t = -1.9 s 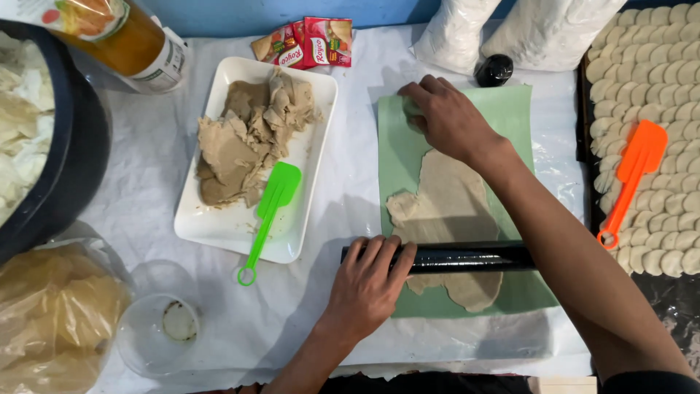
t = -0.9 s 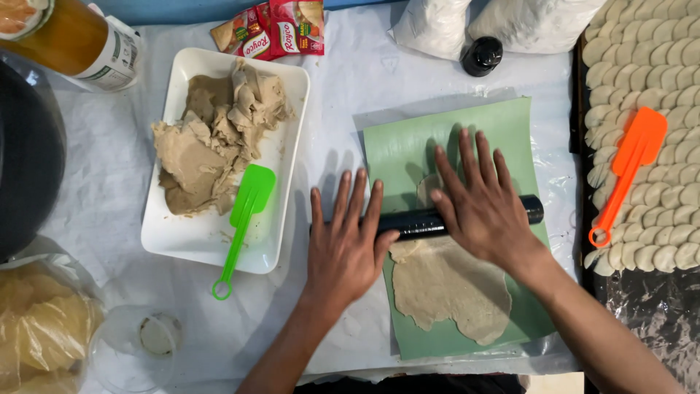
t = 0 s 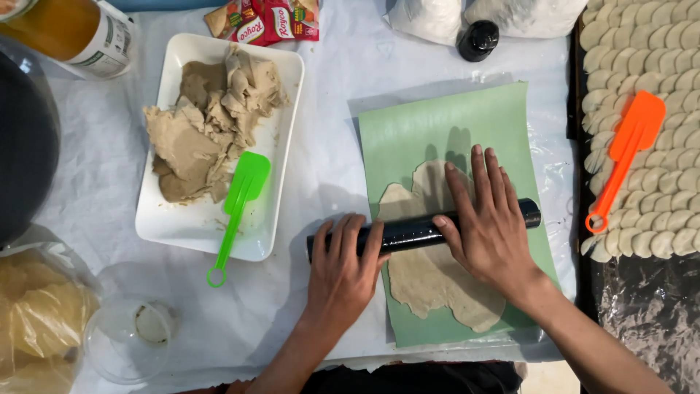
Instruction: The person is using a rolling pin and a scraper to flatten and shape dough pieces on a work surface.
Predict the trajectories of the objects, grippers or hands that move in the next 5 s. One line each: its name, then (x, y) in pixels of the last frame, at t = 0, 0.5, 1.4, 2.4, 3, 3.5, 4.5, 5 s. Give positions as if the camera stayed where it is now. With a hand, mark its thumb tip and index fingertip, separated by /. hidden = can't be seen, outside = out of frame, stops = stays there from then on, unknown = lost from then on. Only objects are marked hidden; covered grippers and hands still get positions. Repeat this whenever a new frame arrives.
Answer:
black rolling pin: (423, 231) (428, 254) (420, 200) (435, 212) (431, 240) (427, 210) (420, 175) (423, 217)
left hand: (388, 257)/(379, 220) (373, 289)/(380, 259) (387, 219)/(368, 184) (402, 195)/(377, 150) (386, 264)/(378, 234) (394, 186)/(364, 140) (390, 202)/(378, 160) (392, 226)/(372, 184)
right hand: (437, 217)/(453, 165) (448, 272)/(456, 222) (451, 110)/(473, 69) (443, 169)/(453, 120) (442, 257)/(451, 210) (435, 169)/(441, 119) (451, 186)/(459, 151) (439, 224)/(454, 175)

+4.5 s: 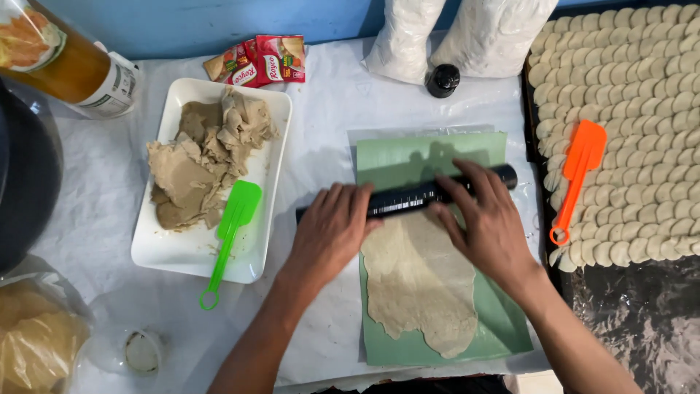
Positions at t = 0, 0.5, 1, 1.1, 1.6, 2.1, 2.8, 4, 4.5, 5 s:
black rolling pin: (407, 199) (413, 237) (423, 192) (422, 192) (419, 179) (327, 207) (336, 203) stops
green sheet mat: (440, 245) (440, 245) (440, 245) (440, 245) (440, 245) (451, 239) (451, 230) stops
green spatula: (232, 233) (232, 233) (232, 233) (232, 233) (232, 233) (232, 233) (247, 234) (263, 156) (266, 173) (304, 191)
small dough lump: hidden hidden hidden hidden hidden hidden hidden (276, 127) (275, 137) (314, 154)
left hand: (382, 225)/(369, 188) (386, 248)/(364, 210) (392, 135)/(358, 91) (392, 142)/(377, 114) (410, 199)/(404, 160) (335, 222)/(308, 207) (250, 252)/(242, 241) (269, 165)/(271, 177) (265, 174)/(272, 198) (298, 205)/(306, 234)
right hand: (435, 208)/(440, 176) (429, 244)/(439, 198) (428, 138)/(434, 105) (425, 140)/(427, 132) (450, 126)/(452, 112) (478, 148)/(492, 135) (380, 186)/(380, 163) (298, 174)/(294, 144) (302, 179)/(297, 143) (420, 153)/(430, 117)

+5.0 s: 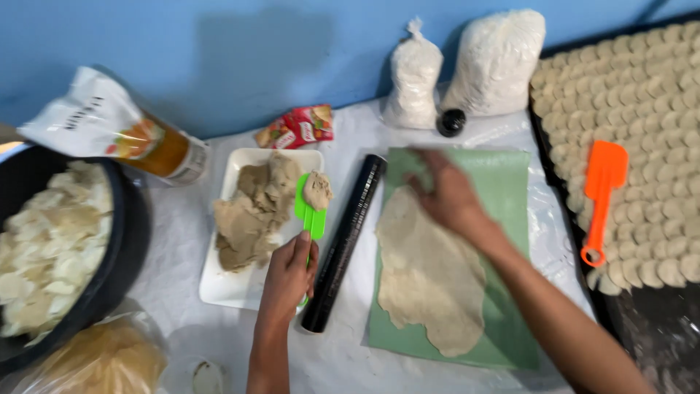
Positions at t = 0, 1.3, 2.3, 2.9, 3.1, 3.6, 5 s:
green sheet mat: (455, 252) (402, 204) (402, 205) (403, 205) (402, 206) (400, 206) (398, 210)
green spatula: (312, 222) (407, 299) (413, 287) (415, 289) (397, 287) (415, 300) (321, 258)
small dough lump: (317, 190) hidden (439, 268) (443, 272) (443, 279) (435, 274) (450, 279)
left hand: (306, 235)/(316, 259) (386, 326)/(416, 284) (390, 305)/(427, 272) (386, 306)/(427, 276) (372, 300)/(411, 272) (384, 314)/(422, 285) (325, 281)/(309, 253)
right hand: (409, 179)/(415, 148) (449, 122)/(465, 123) (448, 123)/(467, 126) (448, 123)/(466, 126) (447, 125)/(464, 127) stops

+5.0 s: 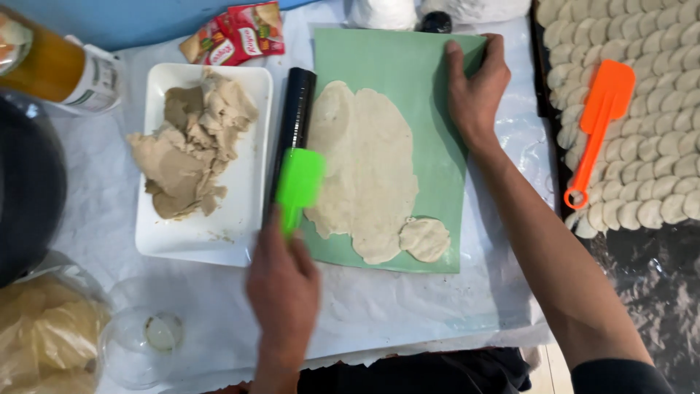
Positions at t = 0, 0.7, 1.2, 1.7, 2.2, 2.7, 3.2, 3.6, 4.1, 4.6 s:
black rolling pin: (284, 166) (297, 194) (399, 239) (427, 260) (422, 239) (412, 202) (421, 270) (429, 261) (428, 241) (425, 249)
green sheet mat: (385, 151) (398, 160) (392, 161) (384, 148) stops
green spatula: (292, 208) (242, 207) stops
left hand: (295, 237)/(276, 204) (312, 233)/(280, 232) (368, 274)/(359, 242) (391, 285)/(395, 242) (420, 236)/(390, 190) (426, 211)/(405, 177) (431, 290)/(426, 251) (440, 276)/(421, 225) (435, 227)/(402, 174) (423, 264)/(407, 226)
right hand: (450, 45)/(473, 45) (479, 43)/(485, 54) (477, 68)/(486, 45) (471, 272)/(477, 227) (455, 225)/(463, 172) (464, 105)/(473, 79) (474, 274)/(488, 234) (463, 253)/(470, 198) (472, 192)/(484, 142) (466, 247)/(485, 199)

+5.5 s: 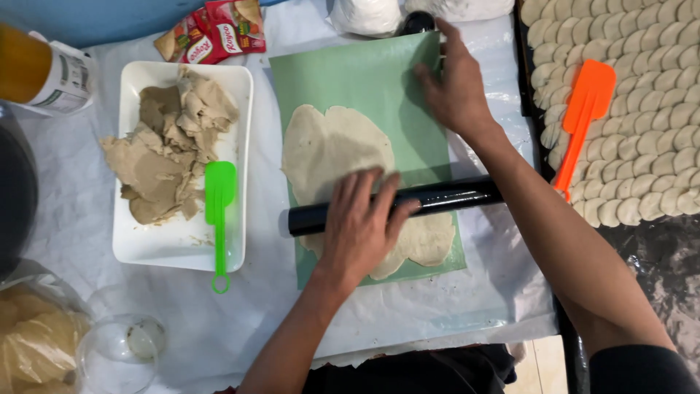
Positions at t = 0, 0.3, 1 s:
black rolling pin: (407, 202) (415, 208) (414, 245)
green sheet mat: (367, 159) (393, 162) (400, 144)
left hand: (414, 205)/(396, 174) (405, 225)/(403, 190) (402, 262)/(402, 224)
right hand: (420, 70)/(440, 26) (469, 81)/(494, 60) (473, 229)/(491, 188)

